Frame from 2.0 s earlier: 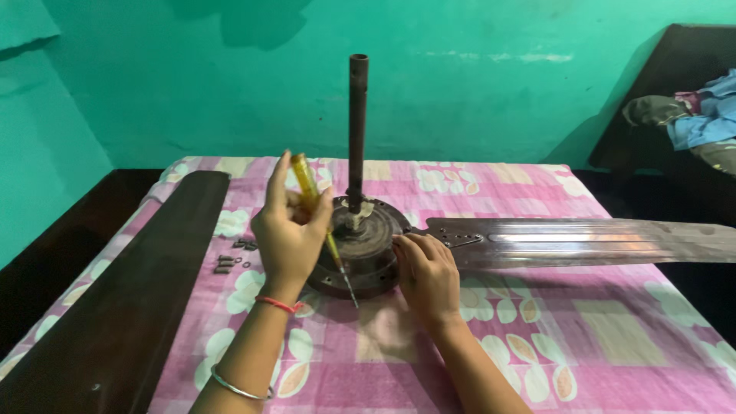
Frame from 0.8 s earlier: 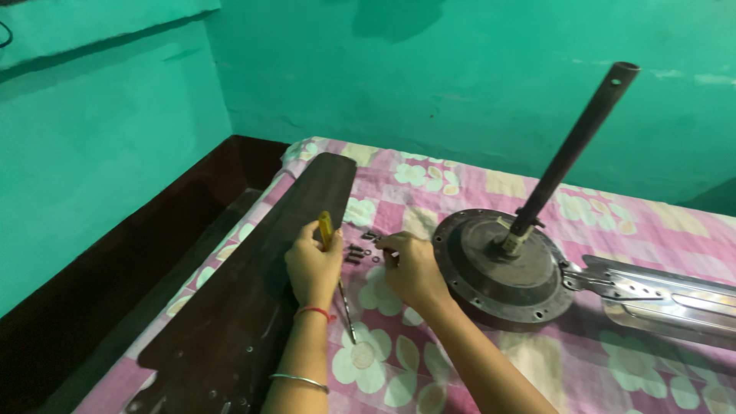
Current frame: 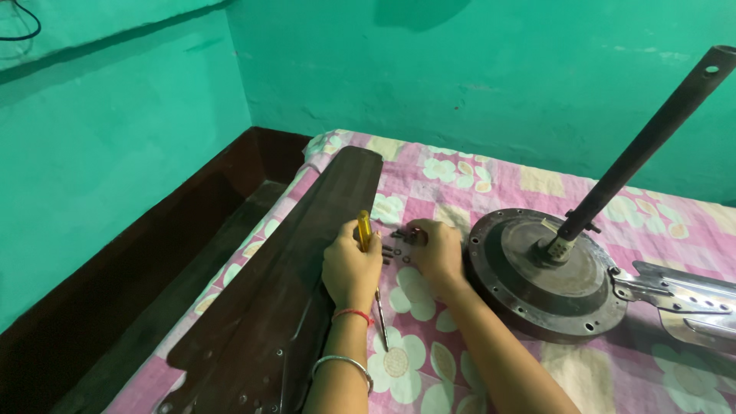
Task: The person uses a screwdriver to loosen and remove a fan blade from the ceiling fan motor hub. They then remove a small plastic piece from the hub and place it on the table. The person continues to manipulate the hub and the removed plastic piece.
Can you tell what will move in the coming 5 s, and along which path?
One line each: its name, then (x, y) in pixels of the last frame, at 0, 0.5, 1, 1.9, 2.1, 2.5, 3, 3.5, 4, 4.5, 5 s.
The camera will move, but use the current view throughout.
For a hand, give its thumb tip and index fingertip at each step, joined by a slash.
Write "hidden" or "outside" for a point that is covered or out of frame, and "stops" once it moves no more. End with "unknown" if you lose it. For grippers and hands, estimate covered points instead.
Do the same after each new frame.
yellow-handled screwdriver: (375, 279) (380, 280) (390, 279) (654, 265) outside (715, 209) (716, 209) outside (732, 206) outside outside
shiny brown fan blade: (692, 308) (692, 308) (692, 308) (692, 308) outside outside outside outside outside outside outside
left hand: (378, 234)/(361, 224) (385, 234)/(357, 217) (404, 235)/(389, 227) (666, 235)/(633, 161) outside outside/(734, 122) outside outside outside outside outside
right hand: (418, 242)/(410, 224) (425, 251)/(417, 217) (466, 331)/(449, 287) outside outside/(724, 319) (704, 321)/(685, 316) (710, 323)/(689, 317) (706, 324)/(688, 319) (705, 325)/(688, 321) (718, 325)/(695, 316) (709, 322)/(688, 318)

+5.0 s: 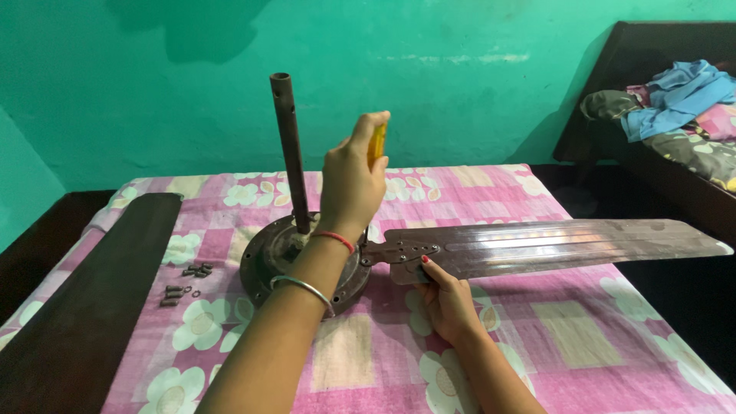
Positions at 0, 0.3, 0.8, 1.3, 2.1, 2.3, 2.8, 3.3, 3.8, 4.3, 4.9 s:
shiny brown fan blade: (550, 245) (544, 250) (542, 250) (542, 250) (537, 250) (538, 251) (539, 252) (540, 248) (546, 250) (547, 249) (536, 258)
left hand: (389, 154)/(385, 114) (387, 158)/(380, 113) (372, 158)/(369, 110) (377, 159)/(372, 109) (372, 160)/(373, 110) (380, 161)/(377, 111) (381, 162)/(370, 113) (387, 167)/(387, 114) (385, 156)/(385, 110) (395, 160)/(385, 114) (385, 158)/(371, 111)
right hand: (429, 261)/(420, 262) (427, 262)/(419, 263) (436, 257)/(426, 255) (435, 260)/(428, 257) (441, 256)/(430, 253) (439, 260)/(433, 256) (438, 259)/(435, 256) stops

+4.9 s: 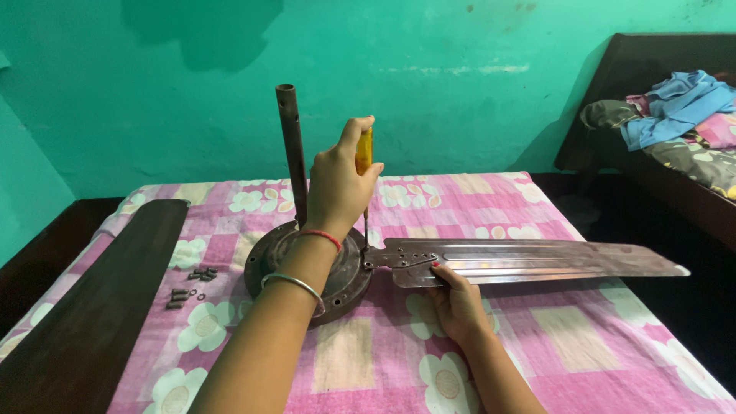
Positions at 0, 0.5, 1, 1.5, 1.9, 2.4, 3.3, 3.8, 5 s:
yellow-handled screwdriver: (365, 181) (378, 180) (381, 184) (359, 193) (359, 190) (339, 183) (375, 191) (376, 184) (373, 183)
shiny brown fan blade: (531, 261) (518, 262) stops
small dark screw: (367, 250) (364, 248) (355, 250) (345, 253) (348, 252) (351, 250) stops
left hand: (382, 164)/(369, 120) (387, 170)/(392, 121) (391, 180)/(384, 113) (316, 240)/(276, 207) (338, 261)/(297, 218) (344, 275)/(299, 217) (341, 277)/(299, 226) (341, 276)/(300, 224) (341, 274)/(292, 223)
right hand: (439, 267)/(436, 263) (444, 263)/(453, 270) (396, 177)/(424, 131) (349, 157)/(369, 129) (350, 172)/(363, 129) (335, 174)/(323, 120) (378, 158)/(394, 116) (378, 168)/(393, 116) (375, 168)/(387, 110)

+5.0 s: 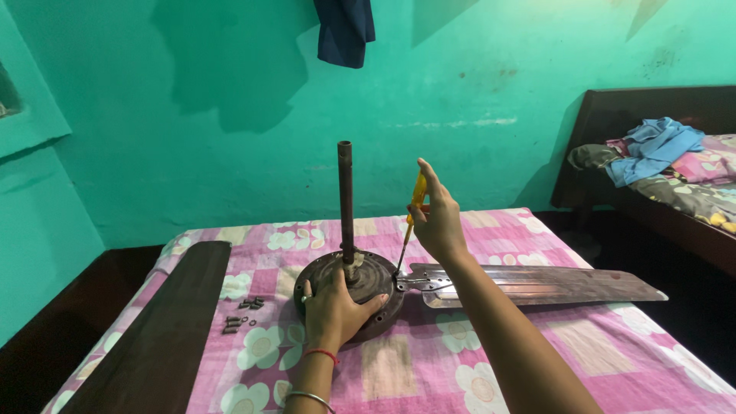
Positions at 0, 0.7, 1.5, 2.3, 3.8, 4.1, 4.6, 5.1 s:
right hand: (411, 207)/(421, 161) (403, 204)/(414, 161) (391, 202)/(396, 158) (397, 207)/(406, 160) (398, 204)/(404, 164) (390, 205)/(401, 169) (387, 204)/(402, 170) (404, 198)/(412, 163)

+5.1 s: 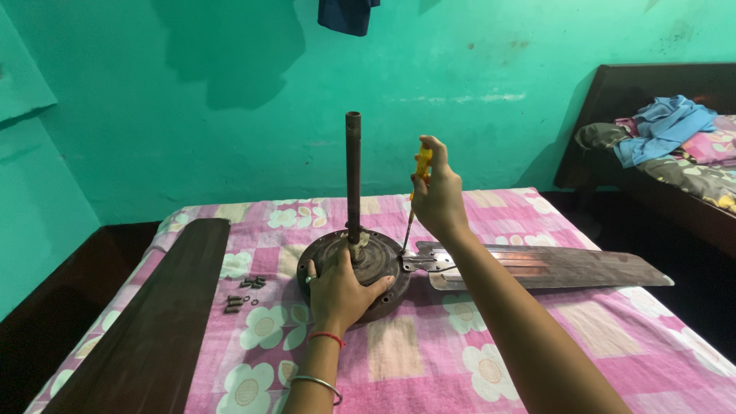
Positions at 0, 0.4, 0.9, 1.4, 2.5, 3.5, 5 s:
right hand: (413, 173)/(424, 136) (407, 177)/(421, 143) (411, 178)/(417, 137) (418, 180)/(436, 133) (410, 182)/(433, 146) (407, 172)/(424, 134) (419, 183)/(439, 137)

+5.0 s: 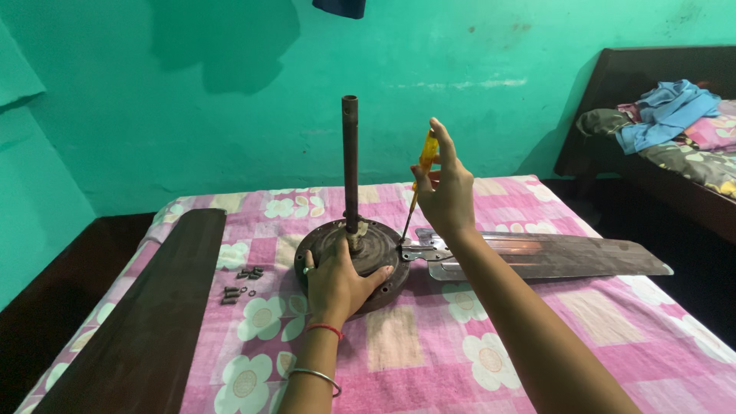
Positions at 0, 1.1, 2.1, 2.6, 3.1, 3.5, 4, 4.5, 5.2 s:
yellow-handled screwdriver: (417, 184) (420, 181) (412, 183) (411, 182) (440, 186) (479, 176) (427, 232) (422, 235) (417, 228)
right hand: (416, 169)/(437, 121) (423, 172)/(440, 122) (412, 175)/(423, 126) (400, 164)/(414, 126) (452, 171)/(472, 129) (471, 167)/(483, 136) (420, 243)/(419, 234) (406, 241)/(416, 239) (406, 235)/(417, 236)

